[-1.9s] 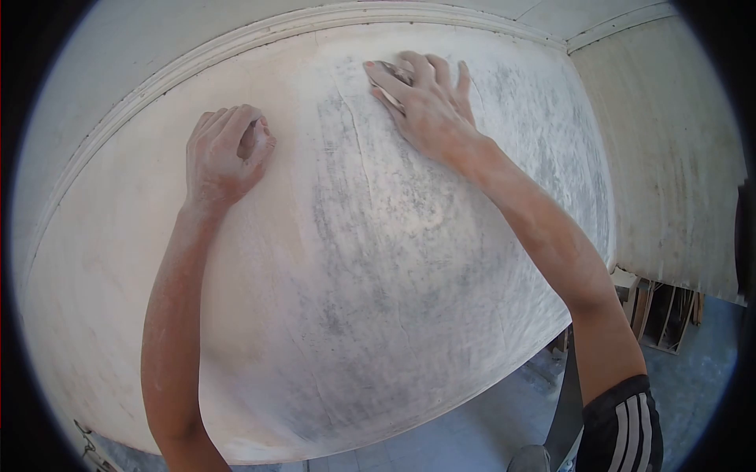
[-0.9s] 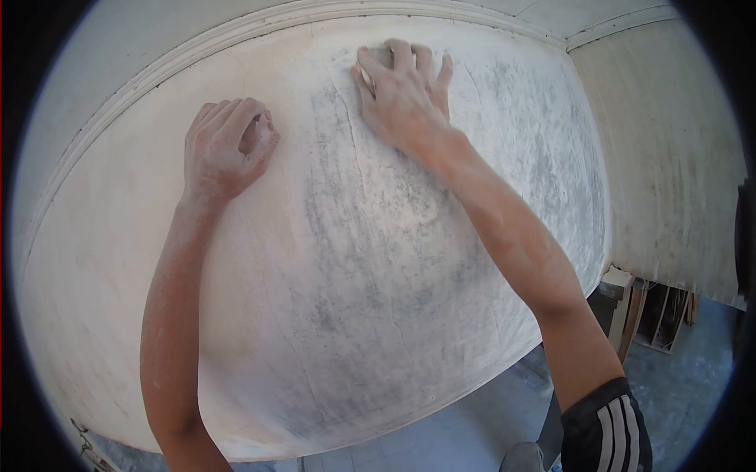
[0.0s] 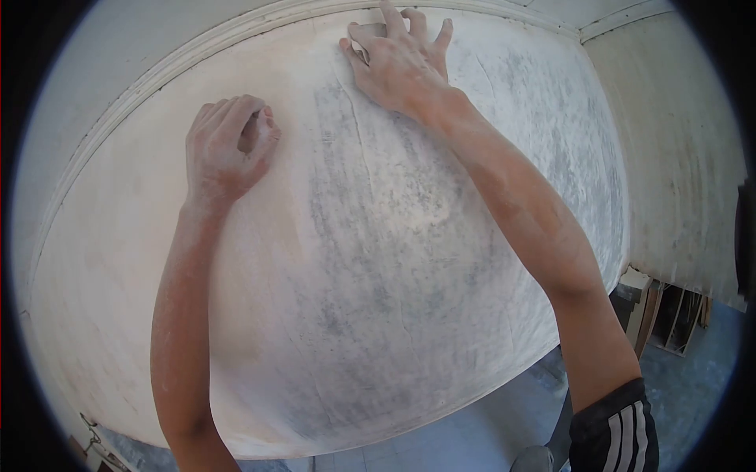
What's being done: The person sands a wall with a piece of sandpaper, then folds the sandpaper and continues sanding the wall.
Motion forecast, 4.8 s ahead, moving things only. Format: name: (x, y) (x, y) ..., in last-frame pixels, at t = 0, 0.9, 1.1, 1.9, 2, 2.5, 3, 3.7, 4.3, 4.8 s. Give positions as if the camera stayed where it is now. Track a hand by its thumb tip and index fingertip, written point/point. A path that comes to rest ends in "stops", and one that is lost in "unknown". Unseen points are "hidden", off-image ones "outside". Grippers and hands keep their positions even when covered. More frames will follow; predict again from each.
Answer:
folded piece of sandpaper: (371, 39) (412, 71) (398, 43) (412, 85) (413, 70) (524, 132) (584, 183) (623, 352) outside outside
left hand: (264, 117)/(262, 118) (257, 123)/(255, 125) (256, 126)/(254, 127) (256, 129)/(254, 129) (257, 128)/(255, 129) (252, 132)/(252, 132) (255, 115)/(251, 89) outside outside outside
right hand: (354, 53)/(363, 34) (396, 79)/(406, 48) (387, 53)/(406, 27) (400, 91)/(409, 52) (402, 78)/(412, 42) (435, 97)/(438, 59) (577, 176)/(586, 154) (623, 346)/(628, 334) (461, 465)/(454, 470) outside

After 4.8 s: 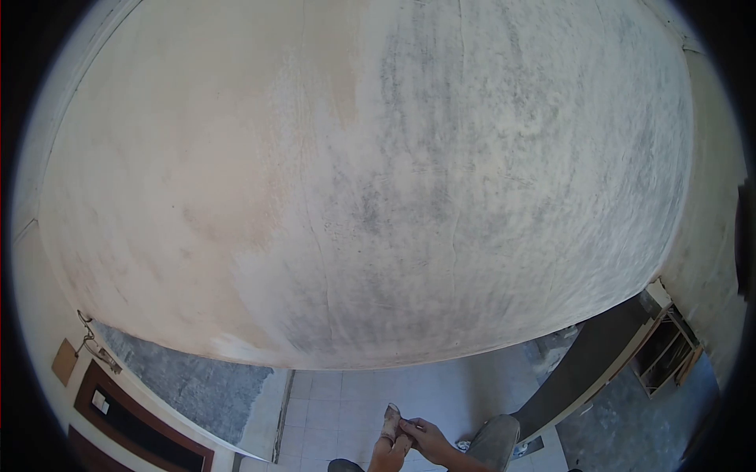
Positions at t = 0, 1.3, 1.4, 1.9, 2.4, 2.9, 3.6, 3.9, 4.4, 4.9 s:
folded piece of sandpaper: (392, 422) (246, 148) (256, 193) (259, 213) (250, 165) (238, 167) (251, 244) (234, 216) (255, 243) (269, 249)
left hand: (403, 427)/(408, 419) (310, 164)/(292, 114) (305, 184)/(292, 137) (308, 193)/(297, 149) (302, 157)/(295, 110) (294, 160)/(280, 117) (291, 225)/(274, 186) (289, 211)/(269, 171) (303, 218)/(280, 178) (315, 233)/(295, 194)
right hand: (404, 422)/(400, 425) (437, 417)/(422, 424) (441, 416)/(426, 423) (460, 409)/(444, 416) (456, 412)/(444, 418) (532, 323)/(535, 305) (538, 308)/(558, 289) (538, 309)/(555, 292) (534, 316)/(542, 301) (535, 314)/(541, 300)

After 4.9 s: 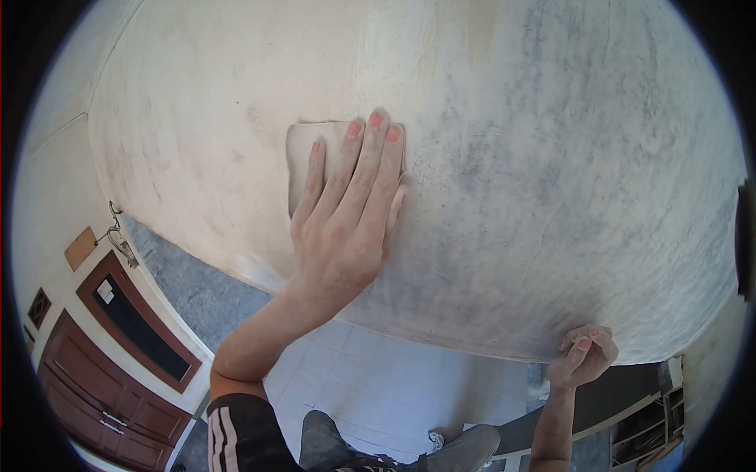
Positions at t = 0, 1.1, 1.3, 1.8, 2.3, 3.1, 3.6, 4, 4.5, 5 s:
folded piece of sandpaper: (341, 171) (332, 87) (316, 187) (324, 157) (326, 114) (343, 114) (348, 90) (339, 87) (349, 116) (356, 136)
left hand: (401, 169)/(393, 117) (388, 111)/(386, 57) (368, 182)/(358, 134) (381, 152)/(367, 100) (382, 118)/(376, 66) (392, 120)/(392, 66) (408, 112)/(401, 58) (405, 110)/(400, 57) (426, 130)/(419, 73) (419, 142)/(416, 89)

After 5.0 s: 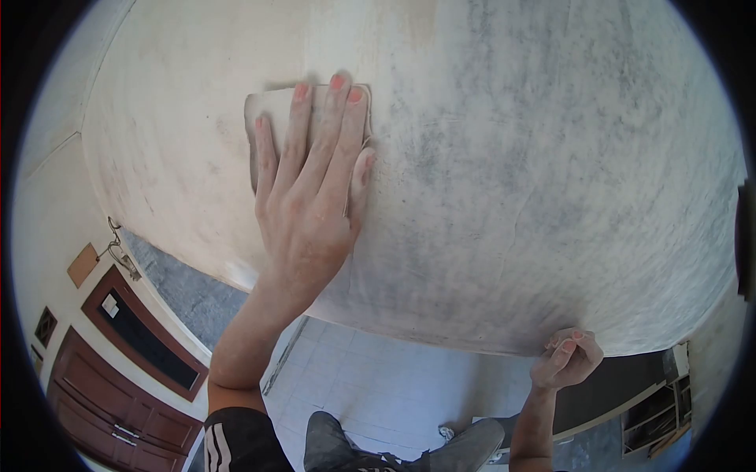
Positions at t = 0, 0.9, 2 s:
folded piece of sandpaper: (306, 139) (309, 89) (330, 107)
left hand: (371, 138)/(361, 85) (381, 58)/(375, 7) (399, 110)/(398, 55)

